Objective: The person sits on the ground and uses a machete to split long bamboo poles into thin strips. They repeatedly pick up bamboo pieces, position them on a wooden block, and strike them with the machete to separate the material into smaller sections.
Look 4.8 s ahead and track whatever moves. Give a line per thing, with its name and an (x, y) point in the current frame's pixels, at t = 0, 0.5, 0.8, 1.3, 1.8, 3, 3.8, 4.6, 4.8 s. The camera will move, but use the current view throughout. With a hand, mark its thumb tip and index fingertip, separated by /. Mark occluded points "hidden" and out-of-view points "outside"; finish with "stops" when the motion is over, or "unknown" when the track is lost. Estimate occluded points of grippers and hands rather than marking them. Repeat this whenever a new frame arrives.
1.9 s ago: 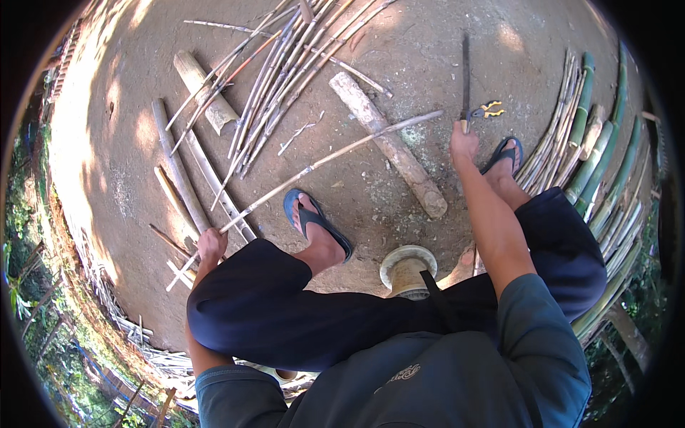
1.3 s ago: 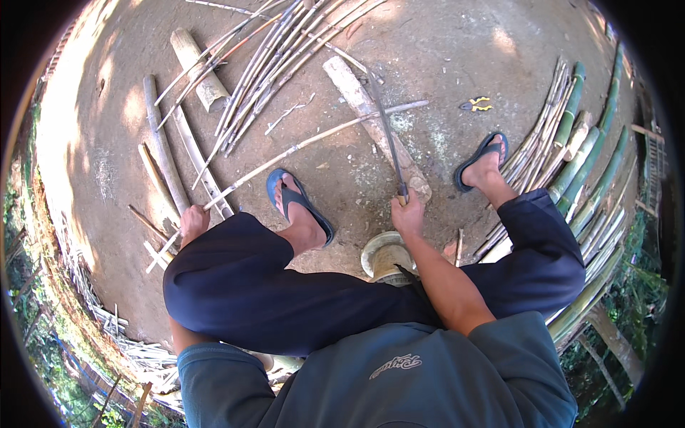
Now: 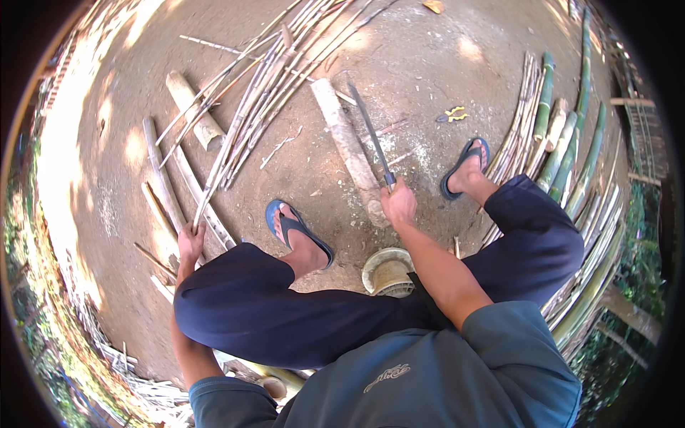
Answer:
machete: (371, 137) (400, 132) (395, 138) stops
thin pale bamboo stick: (223, 160) (104, 176) (127, 179) (233, 168) (295, 103) (297, 104) (230, 109) (235, 129) (263, 124)
bamboo stick with dark nodes: hidden hidden hidden (546, 156) (367, 16) (321, 98) (221, 108) (225, 137) (258, 122)
left hand: (201, 222)/(197, 227) (33, 165)/(53, 171) (94, 133)/(108, 133) (172, 110)/(184, 104) (243, 76)/(267, 78) (242, 65)/(260, 61) (87, 128)/(97, 99) (76, 183)/(77, 152) (77, 162)/(83, 141)
right hand: (386, 189)/(395, 188) (405, 162)/(417, 160) (504, 157)/(510, 159) (544, 148)/(542, 157) (482, 148)/(474, 167) (429, 155)/(404, 157) (474, 180)/(472, 160) (477, 159)/(477, 143) (481, 156)/(481, 140)

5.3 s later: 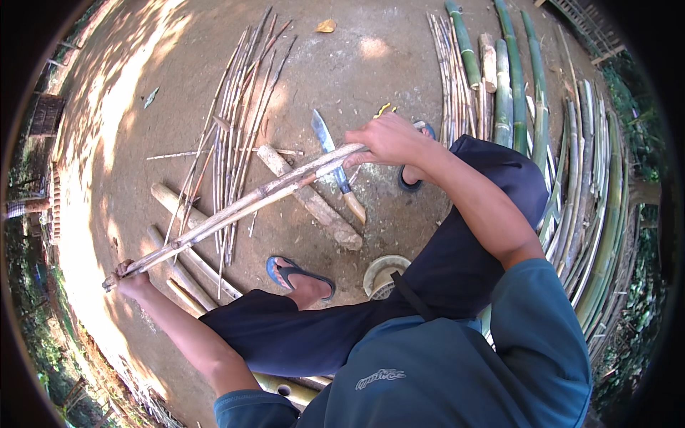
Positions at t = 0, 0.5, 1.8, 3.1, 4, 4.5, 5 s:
machete: (338, 169) (338, 169) (351, 161) (307, 186) (347, 110) (323, 96) (337, 147)
thin pale bamboo stick: (257, 203) (279, 221) (255, 232) (223, 242) (256, 216) (248, 217) (245, 222)
bamboo stick with dark nodes: (255, 196) (274, 217) (228, 217) stops
left hand: (113, 274)/(119, 274) (221, 207)/(206, 194) (260, 233)/(251, 226) (222, 217)/(221, 229) (289, 179)/(281, 187) (292, 174)/(283, 180) (290, 175)/(283, 186)
right hand: (349, 165)/(359, 144) (322, 193)/(333, 168) (362, 198)/(369, 195) (326, 221)/(336, 212) (366, 157)/(375, 158) (335, 143)/(343, 149) (348, 171)/(356, 177)

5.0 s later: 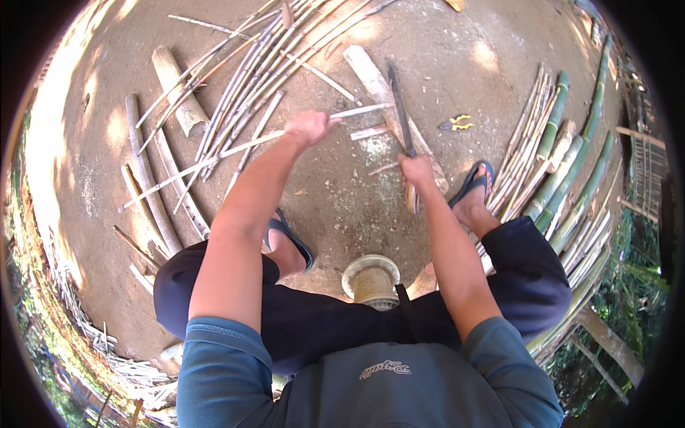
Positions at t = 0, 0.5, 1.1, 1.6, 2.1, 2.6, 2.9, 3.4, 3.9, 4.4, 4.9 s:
machete: (405, 126) (391, 134) (401, 175) (376, 144) stops
wooden chopping block: (393, 116) (393, 116) (393, 116) (371, 99) (390, 128) stops
thin pale bamboo stick: (255, 142) (245, 168) (235, 192) (216, 186) (227, 146) (256, 121) (248, 72) (230, 131) (379, 137) (355, 103) hidden
bamboo stick with dark nodes: (248, 150) (248, 150) (248, 150) (188, 219) (174, 247) outside outside hidden (521, 215) (437, 194) (342, 165)
left hand: (340, 122)/(320, 126) (284, 133)/(274, 136) (267, 141)/(253, 137) (268, 130)/(269, 126) (357, 168)/(341, 134) (73, 171)/(103, 141) (55, 173)/(66, 129) (49, 156)/(52, 140) (46, 167)/(50, 173) (59, 139)/(69, 114) (114, 60)/(125, 74)
right hand: (400, 157)/(402, 167) (382, 170)/(389, 167) (391, 182)/(400, 176) (380, 147)/(396, 128) (429, 175)/(448, 161) (487, 232)/(496, 212) (505, 221)/(508, 193) (514, 210)/(522, 173) (527, 202)/(551, 172) (511, 207)/(523, 195) (600, 165)/(587, 162)

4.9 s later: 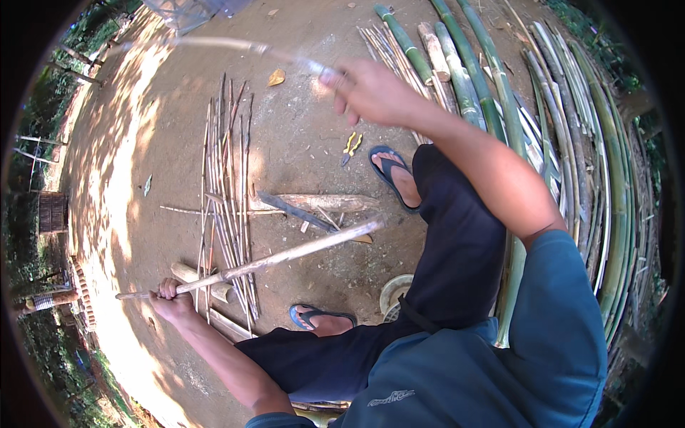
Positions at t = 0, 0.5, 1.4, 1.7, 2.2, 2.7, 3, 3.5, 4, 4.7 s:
thin pale bamboo stick: (236, 45) (429, 80) hidden hidden hidden hidden hidden hidden hidden hidden
bamboo stick with dark nodes: (257, 264) (258, 286) (284, 153) (285, 75) (243, 84) (253, 206) (266, 219) (282, 221) stops
long tapered bamboo stick: hidden hidden (243, 222) (259, 221) (249, 201) (278, 222) (283, 234) (288, 231) (289, 234) (282, 228)
left hand: (152, 288)/(161, 291) (175, 305)/(179, 305) (242, 217)/(246, 216) (268, 269)/(261, 270) (261, 214)/(268, 220) (271, 212)/(282, 209) (277, 222)/(287, 213) (277, 219)/(287, 209) stops
right hand: (329, 86)/(341, 90) (450, 130)/(454, 122) (359, 166)/(377, 174) (349, 104)/(362, 122) (300, 108)/(304, 126) (302, 233)/(306, 236) (315, 247)/(318, 247) (318, 244)/(319, 248) (327, 251)/(327, 254) (331, 257)/(329, 254)

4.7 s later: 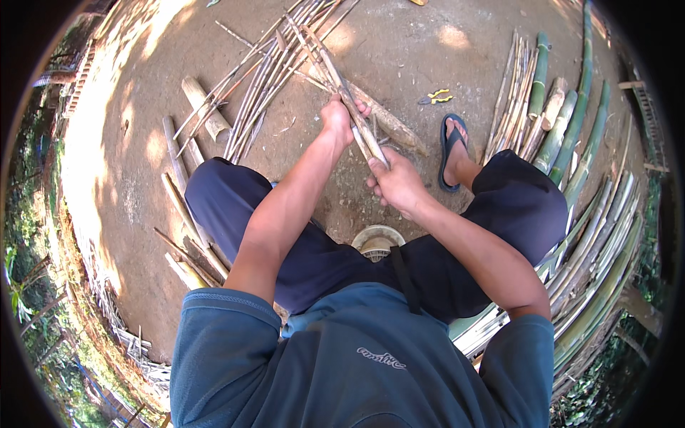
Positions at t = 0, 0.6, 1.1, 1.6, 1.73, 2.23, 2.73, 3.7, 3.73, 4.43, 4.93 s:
bamboo stick with dark nodes: (348, 98) (339, 99) (272, 86) (253, 105) (250, 107) (267, 97) (265, 106) (214, 94) (216, 93) (170, 7) (257, 141)
long tapered bamboo stick: (338, 102) (329, 96) (242, 87) (224, 93) (221, 95) (239, 78) (235, 87) (207, 69) (209, 74) outside (283, 128)
left hand: (337, 95)/(352, 94) (320, 86)/(339, 84) (183, 52)/(198, 58) (162, 79)/(166, 80) (155, 82)/(161, 82) (133, 92)/(147, 78) (122, 108)/(140, 86) (182, 42)/(191, 48) (183, 42)/(190, 52) (180, 48)/(181, 63) (257, 142)/(255, 138)
right hand: (371, 160)/(367, 157) (378, 173)/(378, 154) (422, 197)/(414, 170) (451, 165)/(436, 143) (446, 164)/(435, 137) (446, 152)/(464, 140) (443, 157)/(458, 145) (315, 184)/(332, 178) (313, 186)/(330, 180) (341, 169)/(358, 153) (379, 170)/(391, 156)

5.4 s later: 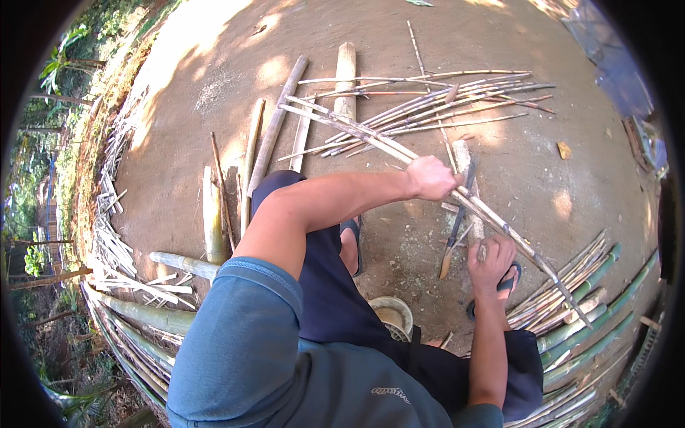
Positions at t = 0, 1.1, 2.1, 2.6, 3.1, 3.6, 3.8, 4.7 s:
machete: (458, 219) (458, 215) (484, 214) (499, 221) (537, 248) (517, 226) (505, 215) (498, 219)
wooden chopping block: (471, 209) (498, 206) stops
bamboo stick with dark nodes: (428, 177) (382, 156) (399, 140) (414, 140) (375, 148) (382, 154) (383, 146) (388, 155)
long tapered bamboo stick: (455, 187) (416, 151) (428, 125) (448, 133) (415, 151) (415, 167) (411, 160) (420, 169)
left hand: (446, 187)/(447, 181) (385, 163)/(377, 156) (403, 146)/(391, 141) (401, 141)/(391, 133) (383, 153)/(377, 146) (388, 162)/(383, 159) (389, 157)/(382, 152) (392, 166)/(381, 160)
right hand: (483, 243)/(490, 241) (446, 262)/(457, 261) (477, 257)/(480, 258) (487, 261)/(489, 262) (510, 255)/(506, 260) (487, 265)/(490, 268) (480, 259)/(482, 263) (475, 259)/(476, 265)

